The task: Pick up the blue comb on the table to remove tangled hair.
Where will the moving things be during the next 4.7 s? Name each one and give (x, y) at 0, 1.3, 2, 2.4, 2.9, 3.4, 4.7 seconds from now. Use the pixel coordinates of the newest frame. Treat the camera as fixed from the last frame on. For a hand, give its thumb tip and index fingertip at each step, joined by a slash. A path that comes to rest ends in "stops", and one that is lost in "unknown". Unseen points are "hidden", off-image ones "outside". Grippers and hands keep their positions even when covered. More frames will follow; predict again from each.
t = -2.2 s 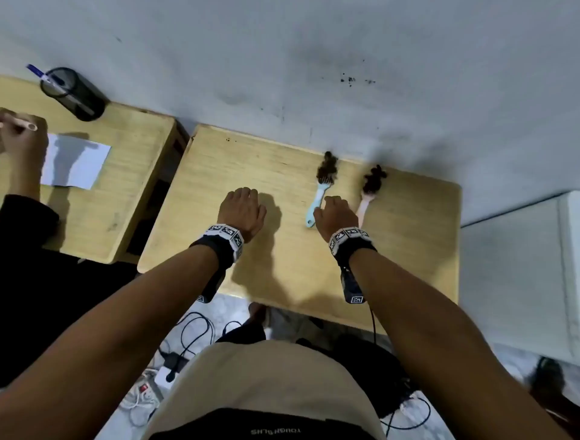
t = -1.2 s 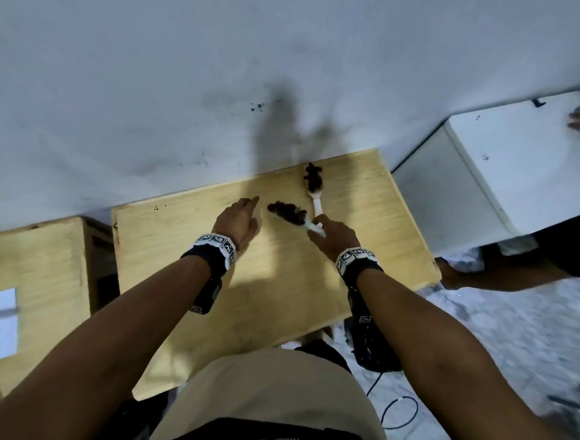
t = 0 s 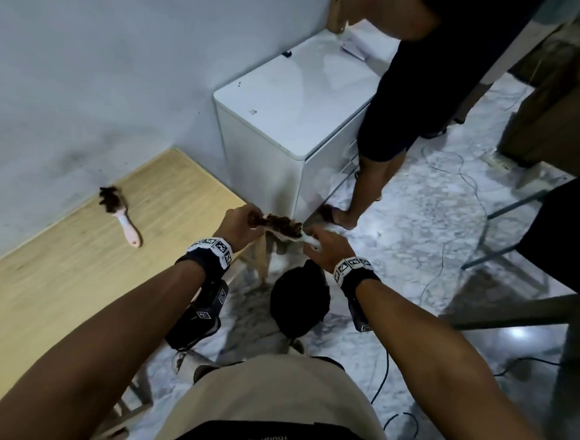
light blue comb: (292, 234) (381, 220) (361, 229) (343, 236) (341, 237) (344, 236) (356, 218)
left hand: (263, 232)/(262, 221) (293, 263)/(286, 259) (310, 235)/(310, 232) (311, 222)/(317, 216) (312, 219)/(313, 214) (318, 229)/(315, 224) (330, 219)/(328, 208)
right hand: (303, 247)/(308, 235) (384, 233)/(392, 232) (366, 244)/(374, 238) (352, 249)/(358, 241) (348, 251)/(352, 240) (352, 250)/(358, 240) (364, 231)/(372, 222)

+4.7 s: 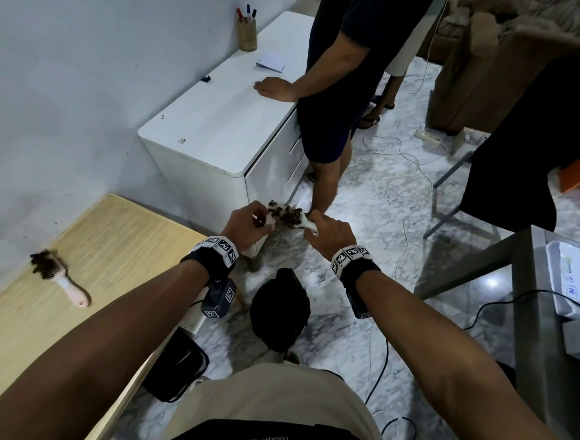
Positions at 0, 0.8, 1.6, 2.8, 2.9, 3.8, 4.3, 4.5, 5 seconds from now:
light blue comb: (295, 220) (308, 210) (317, 213) (288, 223) (289, 223) (307, 203) (312, 203) (310, 208) (286, 225)
left hand: (272, 227)/(267, 217) (259, 253)/(255, 249) (263, 276)/(264, 263) (270, 230)/(270, 225) (271, 231)/(271, 226) (264, 255)/(263, 249) (267, 276)/(265, 266) (272, 269)/(269, 262) (279, 230)/(282, 204)
right hand: (307, 230)/(312, 219) (316, 221)/(325, 213) (327, 224)/(334, 220) (296, 230)/(299, 221) (298, 230)/(301, 220) (314, 214)/(321, 208) (320, 216)/(326, 212) (315, 220)/(322, 214) (297, 233)/(298, 219)

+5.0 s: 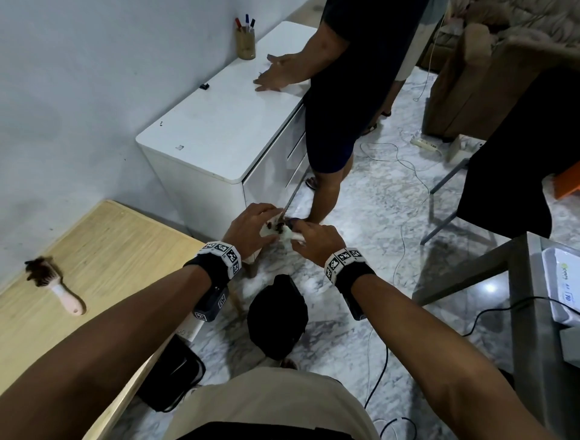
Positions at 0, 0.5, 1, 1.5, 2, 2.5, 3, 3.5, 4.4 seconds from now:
light blue comb: (284, 232) (281, 240) (281, 237) (280, 240) (305, 213) (299, 219) (286, 224) (291, 219) (292, 222)
left hand: (276, 237)/(279, 211) (272, 239)/(270, 236) (269, 232)/(271, 221) (264, 236)/(266, 234) (255, 264)/(256, 259) (270, 256)/(264, 260) (264, 233)/(260, 217) (255, 232)/(254, 233) (260, 262)/(260, 260)
right hand: (294, 240)/(295, 226) (290, 250)/(294, 238) (291, 245)/(295, 233) (291, 250)/(296, 239) (312, 224)/(320, 217) (308, 231)/(314, 224) (298, 233)/(302, 225) (301, 230)/(306, 223) (304, 232)/(309, 225)

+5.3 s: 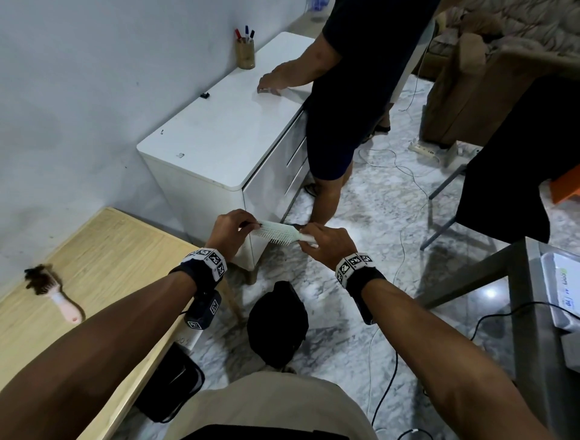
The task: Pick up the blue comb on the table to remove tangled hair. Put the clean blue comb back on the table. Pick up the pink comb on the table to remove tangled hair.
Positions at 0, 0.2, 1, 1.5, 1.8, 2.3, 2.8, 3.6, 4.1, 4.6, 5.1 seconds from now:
light blue comb: (286, 234) (290, 230) (296, 211) (296, 219) (296, 223) (274, 222) (183, 250) (16, 349) (2, 353) stops
pink comb: (54, 294) (54, 294) (54, 294) (54, 294) (54, 294) (54, 294) (54, 294) (54, 294) (54, 294) (57, 292) (96, 293)
left hand: (256, 226)/(256, 225) (253, 223)/(254, 222) (261, 247)/(261, 248) (272, 271)/(270, 268) (267, 268)/(271, 267) (231, 235)/(225, 231) (128, 280)/(118, 280) outside outside outside (14, 326)/(18, 306)
right hand: (303, 240)/(304, 233) (306, 239)/(309, 232) (310, 222)/(315, 218) (310, 232)/(315, 227) (309, 235)/(315, 231) (288, 233)/(293, 228) (198, 260)/(198, 250) (13, 364)/(26, 350) outside (63, 312)/(74, 297) (99, 303)/(109, 291)

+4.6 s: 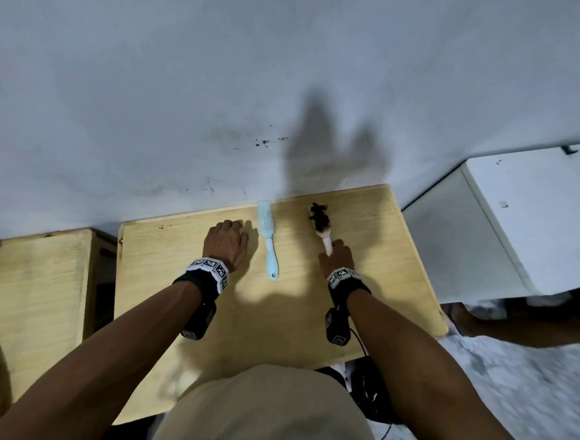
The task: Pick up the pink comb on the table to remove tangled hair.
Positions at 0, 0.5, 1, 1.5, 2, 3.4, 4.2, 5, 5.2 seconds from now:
pink comb: (324, 232) (367, 280) (441, 350) (529, 416) (543, 421) outside outside outside outside
left hand: (244, 232)/(239, 228) (315, 258)/(323, 241) (413, 324)/(439, 313) (514, 391)/(520, 393) (538, 400)/(535, 392) (505, 427)/(523, 430) outside/(522, 433) outside outside
right hand: (321, 255)/(331, 249) (372, 298)/(379, 292) (450, 378)/(458, 361) outside outside outside outside outside outside

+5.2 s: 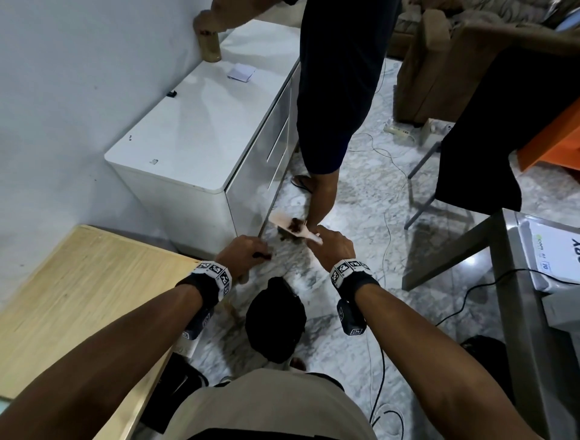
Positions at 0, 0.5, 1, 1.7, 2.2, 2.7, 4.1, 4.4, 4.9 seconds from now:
pink comb: (296, 229) (303, 227) (286, 247) (291, 240) (308, 224) (280, 230) (295, 231) (294, 238) (273, 242)
left hand: (267, 262)/(266, 261) (270, 296)/(274, 275) (275, 253)/(281, 234) (269, 255)/(268, 252) (265, 294)/(266, 281) (288, 237)/(245, 217) (254, 250)/(254, 254) (265, 280)/(263, 288) (277, 238)/(250, 228)
right hand: (309, 241)/(310, 232) (313, 241)/(317, 235) (291, 253)/(294, 244) (303, 251)/(305, 241) (320, 239)/(324, 234) (291, 244)/(293, 237) (308, 245)/(309, 233) (308, 251)/(311, 245) (286, 258)/(289, 246)

